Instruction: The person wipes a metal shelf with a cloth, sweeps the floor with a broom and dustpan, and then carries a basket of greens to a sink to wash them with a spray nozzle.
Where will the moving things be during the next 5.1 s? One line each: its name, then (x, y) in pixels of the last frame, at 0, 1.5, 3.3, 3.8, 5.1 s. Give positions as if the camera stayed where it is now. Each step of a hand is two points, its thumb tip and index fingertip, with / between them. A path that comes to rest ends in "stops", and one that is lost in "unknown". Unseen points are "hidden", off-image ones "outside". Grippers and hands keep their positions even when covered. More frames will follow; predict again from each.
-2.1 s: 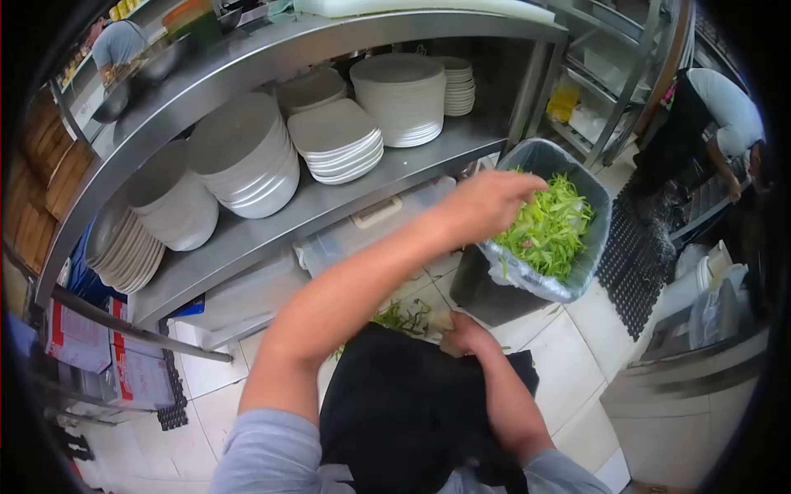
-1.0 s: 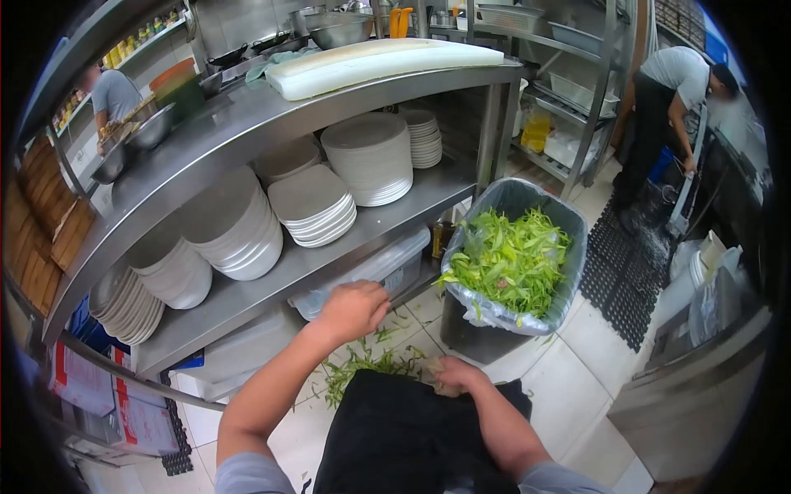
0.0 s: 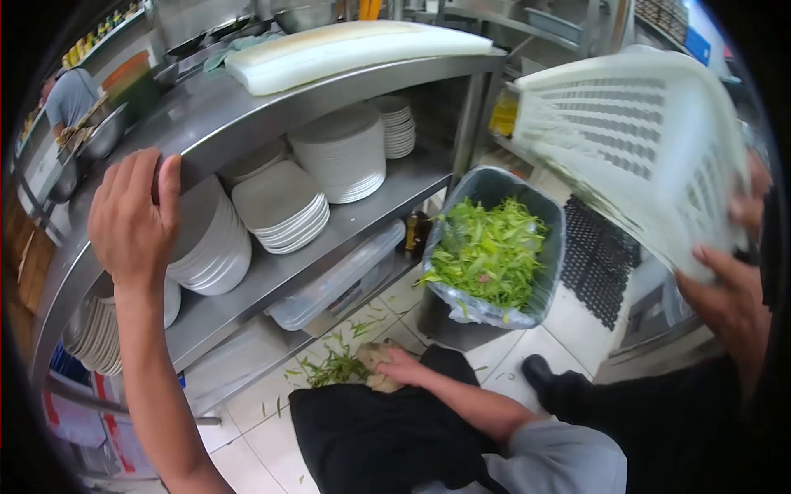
tan cloth: (377, 366) (207, 140) (165, 175) (214, 140) (207, 146)
left hand: (171, 156)/(157, 154) (115, 151)/(110, 156) (127, 160)/(127, 159) stops
right hand: (376, 367)/(372, 355) (162, 107)/(168, 91) (195, 177)/(193, 157) (167, 106)/(178, 100) (162, 109)/(178, 101)

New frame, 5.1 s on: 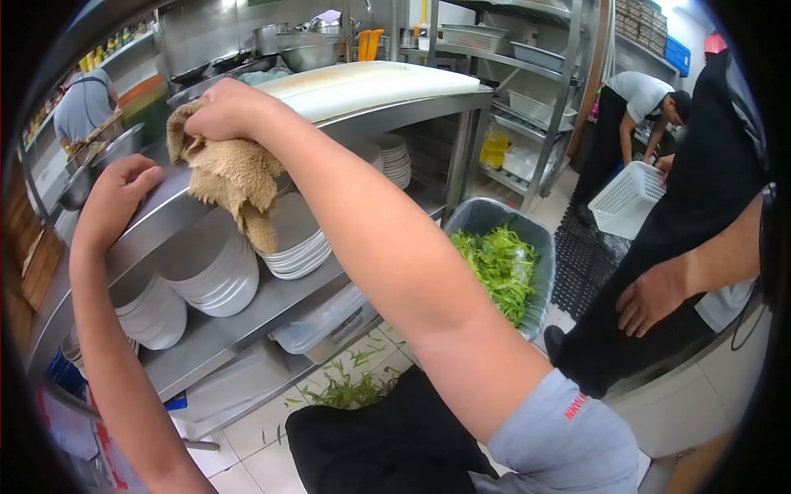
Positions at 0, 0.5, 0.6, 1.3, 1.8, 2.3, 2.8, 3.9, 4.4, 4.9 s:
tan cloth: (229, 170) (229, 173) (226, 173) (218, 146) (262, 106) (266, 129) (262, 123) (237, 161) (245, 109) (159, 59)
gray lined trash bin with greens: (498, 269) (498, 269) (498, 269) (498, 269) (498, 269) (500, 253) (511, 230) (475, 134) (488, 94) outside
left hand: (155, 171)/(152, 174) (153, 172)/(149, 175) (152, 172)/(149, 175) (158, 168)/(154, 157) (262, 118)/(254, 97) (261, 116)/(250, 102) (262, 117)/(249, 102) (252, 134)/(226, 133) (243, 122)/(231, 110) (192, 152)/(179, 108)
right hand: (190, 131)/(203, 126) (194, 133)/(203, 129) (193, 133)/(202, 129) (205, 131)/(208, 118) (385, 203)/(375, 208) (456, 316)/(451, 331) (478, 302)/(477, 313) (491, 201)/(496, 212) (496, 435)/(504, 436) (551, 313)/(546, 308)

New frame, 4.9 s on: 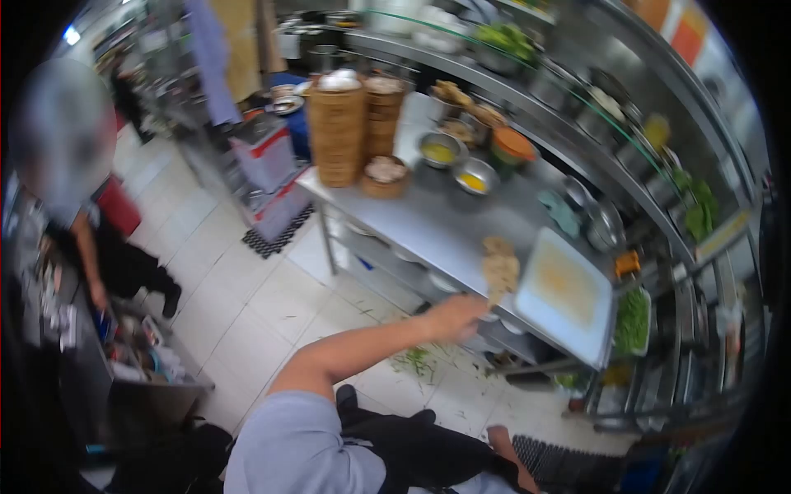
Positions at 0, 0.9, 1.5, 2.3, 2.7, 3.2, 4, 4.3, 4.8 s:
left hand: (469, 331)/(481, 310) (273, 406)/(272, 410) (189, 335)/(192, 341) (119, 306)/(125, 310) (83, 318)/(86, 320) (68, 371)/(70, 371) (87, 408)/(88, 417) (88, 392)/(89, 401) (87, 382)/(87, 393)
right hand: (483, 436)/(485, 433) (326, 301)/(327, 300) (267, 244)/(270, 244) (185, 253)/(188, 255) (149, 248)/(149, 252) (65, 275)/(60, 286) (63, 288)/(62, 296) (68, 292)/(66, 298) (92, 319)/(91, 311)

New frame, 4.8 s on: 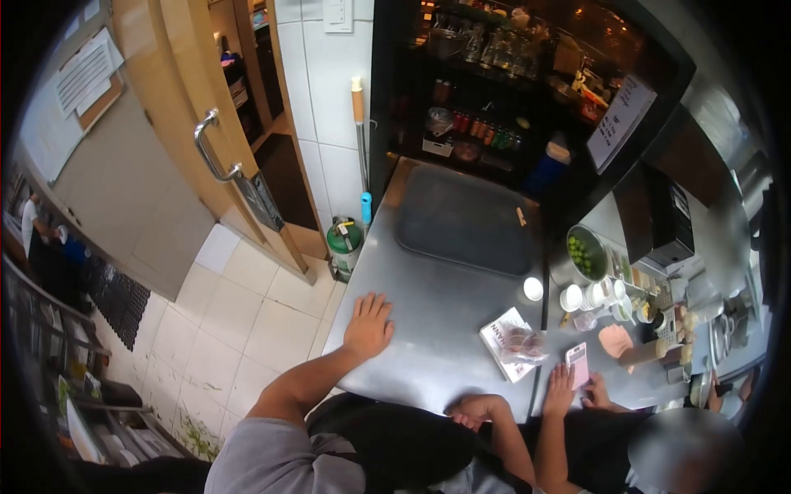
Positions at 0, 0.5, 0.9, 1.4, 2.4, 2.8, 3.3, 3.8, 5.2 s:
broom with tan grip: (362, 154) (362, 154) (362, 154) (362, 154) (360, 149) (354, 161) (341, 196) (328, 197) (302, 268)
black dustpan with blue-tipped handle: (366, 222) (366, 222) (366, 222) (366, 222) (365, 232) (355, 223) (361, 214) (352, 217) (318, 249)
left hand: (391, 324)/(389, 305) (395, 329)/(389, 308) (316, 332)/(322, 332) (299, 271)/(305, 271) (366, 159)/(364, 152) (363, 167)/(368, 161) (352, 211)/(357, 210) (345, 212)/(345, 218) (331, 242)/(333, 242)
right hand: (448, 413)/(457, 421) (446, 412)/(449, 423) (408, 390)/(418, 393) (405, 355)/(415, 360) (353, 223)/(356, 236) (349, 214)/(361, 222) (343, 213)/(359, 210) (343, 243)/(359, 248) (317, 264)/(304, 268)

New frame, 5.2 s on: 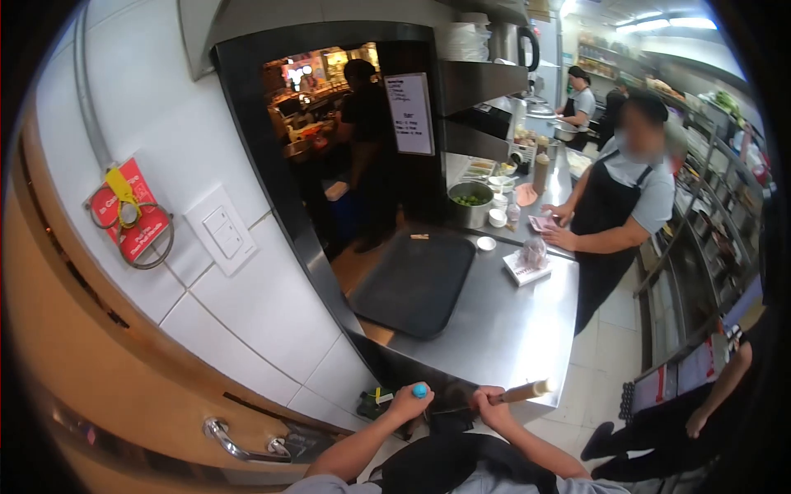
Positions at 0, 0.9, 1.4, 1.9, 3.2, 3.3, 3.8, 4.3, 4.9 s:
broom with tan grip: (484, 403) (585, 479) outside hidden hidden hidden hidden hidden hidden
black dustpan with blue-tipped handle: (430, 410) (477, 458) (480, 437) (467, 422) hidden hidden hidden hidden hidden
left hand: (432, 393)/(428, 393) (472, 436)/(467, 435) (468, 406)/(460, 408) (442, 425)/(434, 424) unknown
right hand: (477, 392)/(476, 406) (624, 472)/(608, 486) outside unknown

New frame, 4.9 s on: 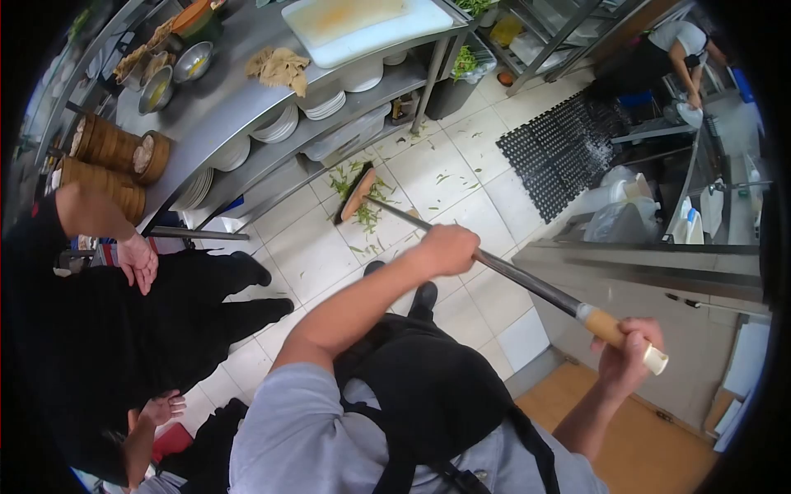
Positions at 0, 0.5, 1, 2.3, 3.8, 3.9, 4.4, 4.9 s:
broom with tan grip: (460, 247) (408, 227) (417, 197) (572, 144) (517, 155) (513, 162) (585, 146) (578, 164)
left hand: (465, 255)/(466, 254) (414, 235)/(416, 232) (425, 213)/(424, 210) (559, 158)/(550, 158) (505, 160)/(496, 158) (503, 171)/(492, 170) (564, 157)/(562, 157) (559, 181)/(560, 183)
right hand: (633, 338)/(623, 325) (481, 299)/(476, 293) (496, 263)/(493, 264) (634, 165)/(624, 172) (568, 179)/(569, 186) (563, 189)/(567, 195) (653, 175)/(648, 186) (662, 164)/(650, 174)

